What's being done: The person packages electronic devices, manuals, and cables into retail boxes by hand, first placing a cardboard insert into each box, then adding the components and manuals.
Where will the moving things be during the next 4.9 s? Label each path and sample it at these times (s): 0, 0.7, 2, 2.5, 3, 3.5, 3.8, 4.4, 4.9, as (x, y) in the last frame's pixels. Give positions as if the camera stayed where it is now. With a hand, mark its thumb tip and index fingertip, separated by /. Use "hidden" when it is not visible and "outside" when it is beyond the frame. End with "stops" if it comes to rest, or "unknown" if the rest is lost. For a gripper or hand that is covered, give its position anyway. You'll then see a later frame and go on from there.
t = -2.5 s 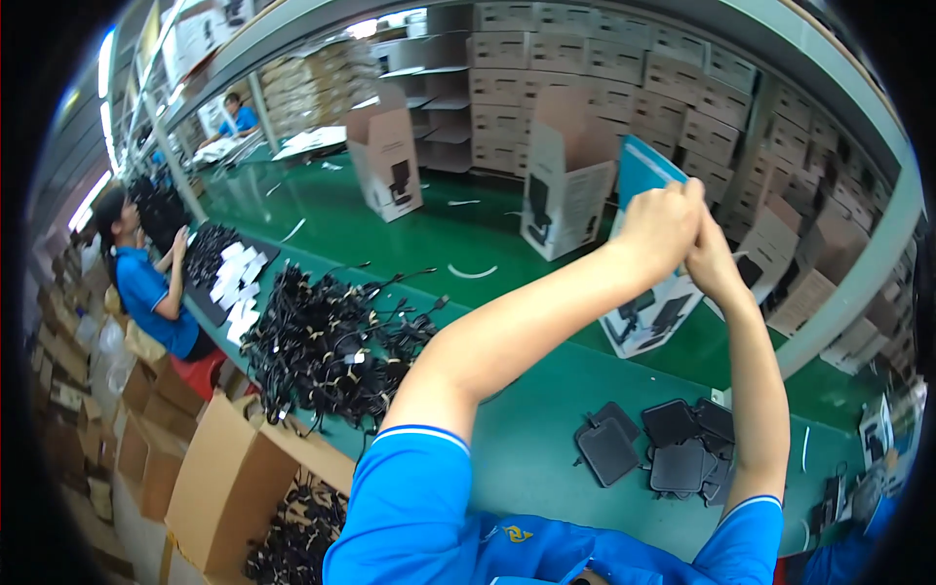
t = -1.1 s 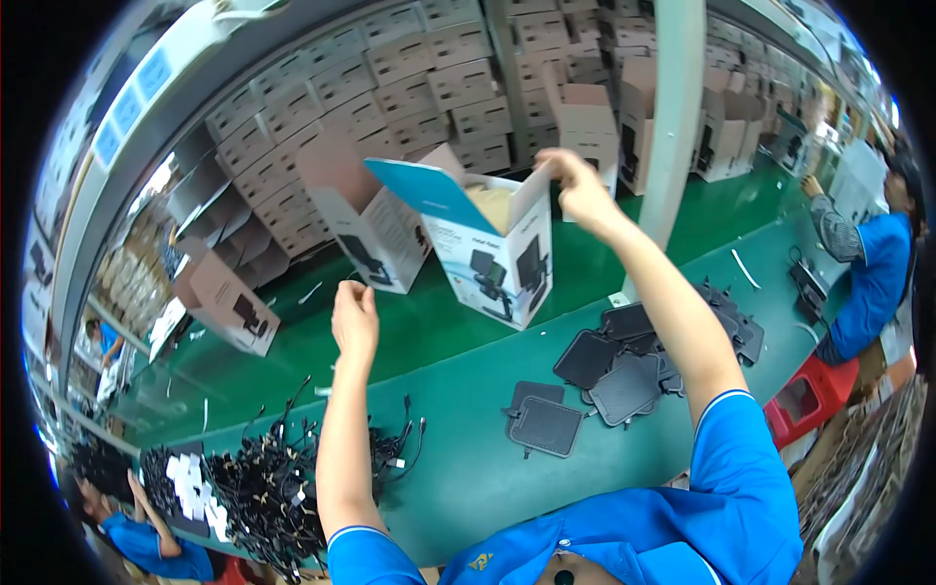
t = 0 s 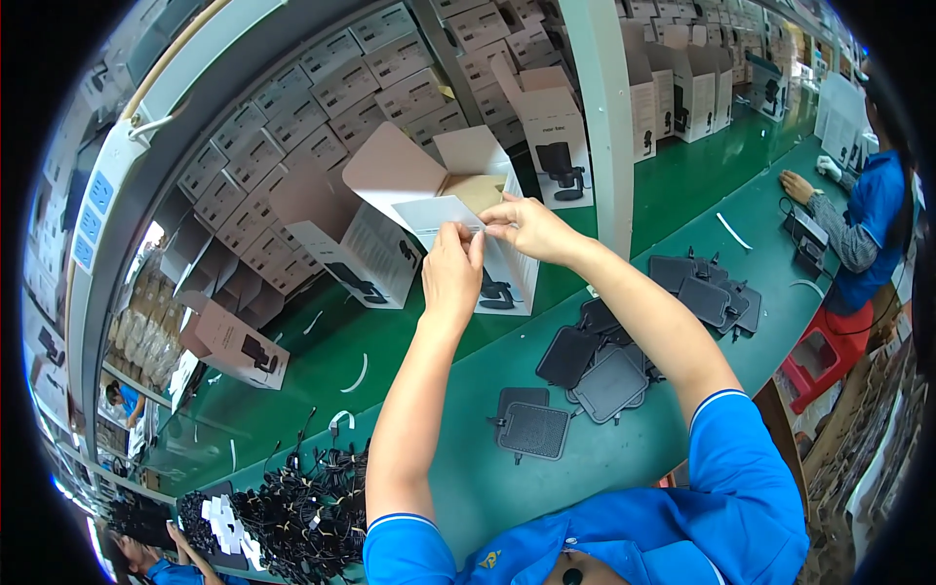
white microphone retail box: (475, 241) (499, 219) (505, 217) (504, 222) (477, 231) (471, 236) (480, 233) (496, 221) (494, 221)
left hand: (479, 240)/(466, 237) (468, 233)/(462, 229) (470, 261)/(444, 243) (510, 254)/(475, 222) (433, 226)/(428, 219) (420, 226)/(423, 226) (481, 222)/(467, 227) (493, 204)/(483, 210) (475, 211)/(468, 218)
right hand: (495, 228)/(486, 225) (507, 226)/(494, 219) (537, 265)/(545, 244) (539, 220)/(530, 183) (528, 261)/(513, 232) (483, 190)/(484, 193) (496, 190)/(505, 201) (510, 193)/(509, 209) (505, 196)/(505, 203)

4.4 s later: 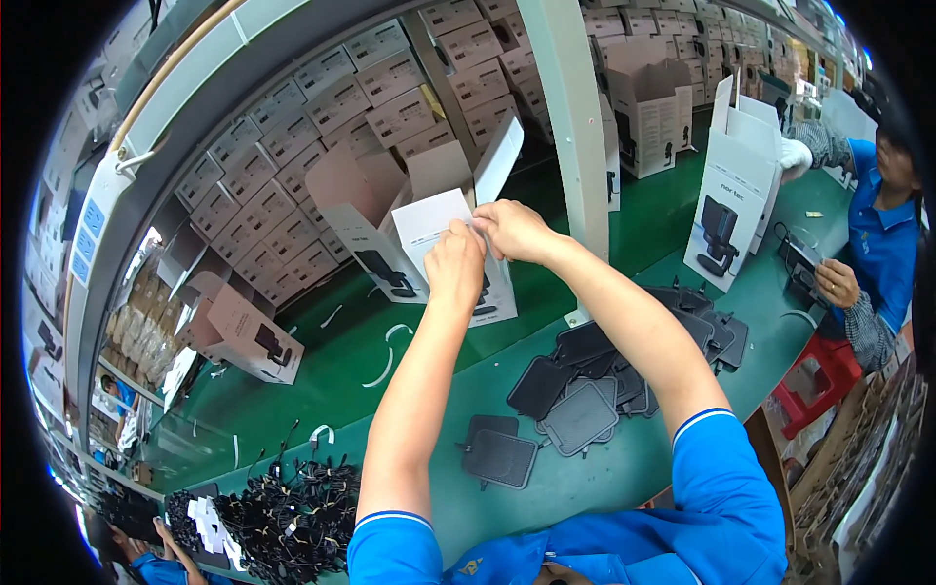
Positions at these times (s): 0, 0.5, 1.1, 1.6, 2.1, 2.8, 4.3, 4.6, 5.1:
white microphone retail box: (461, 256) (460, 256) (465, 250) (480, 241) (504, 245) stops
curled white backing strip: hidden hidden (373, 358) (386, 362) stops
left hand: (468, 233)/(458, 240) (450, 241)/(443, 247) (371, 360)/(377, 357) (382, 382)/(382, 373) (379, 380)/(378, 370) (444, 412)/(446, 389) (487, 456)/(481, 436) stops
right hand: (483, 223)/(483, 240) (479, 226)/(480, 233) (509, 231)/(498, 213) (505, 324)/(484, 310) (483, 363)/(468, 347) (484, 505)/(463, 494) (485, 480)/(468, 466) (485, 472)/(474, 460) (481, 468)/(470, 460)

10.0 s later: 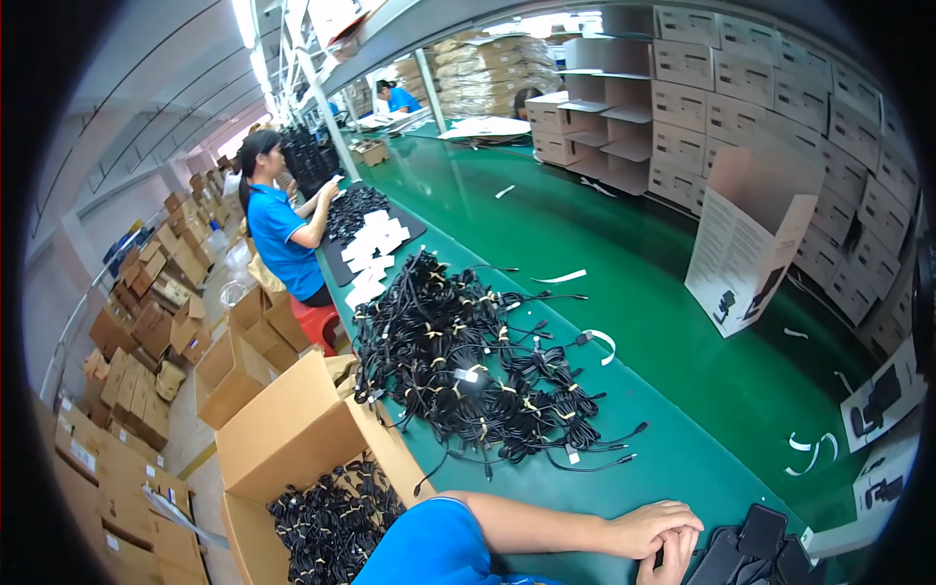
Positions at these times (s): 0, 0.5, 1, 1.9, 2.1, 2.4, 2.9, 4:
left hand: (666, 540)/(695, 528) (671, 547)/(698, 538) (663, 550)/(693, 538) (687, 525)/(697, 515) (686, 526)/(696, 516) (685, 527)/(695, 518) stops
right hand: (653, 541)/(657, 534) (650, 552)/(658, 534) (649, 551)/(658, 534) (694, 529)/(697, 514) (695, 530)/(696, 518) (694, 526)/(697, 521) (698, 526)/(700, 525) (693, 530)/(692, 530)

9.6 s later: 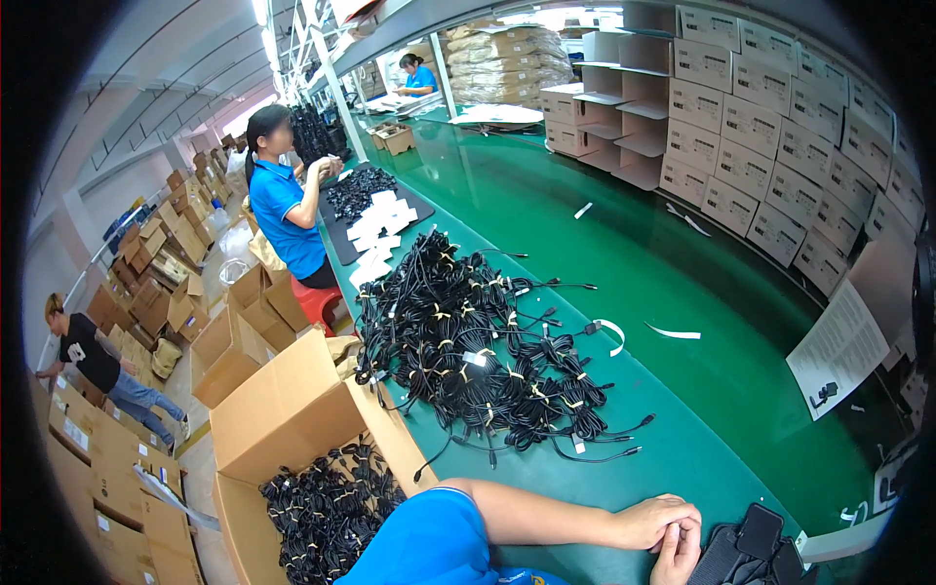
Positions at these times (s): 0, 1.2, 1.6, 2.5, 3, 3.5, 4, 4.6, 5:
right hand: (674, 525)/(672, 520) (682, 528)/(687, 513) (706, 525)/(713, 518) (705, 501)/(709, 500) (665, 528)/(681, 508) (658, 503)/(666, 491) (660, 497)/(667, 482) (654, 498)/(667, 477) (655, 507)/(665, 493)

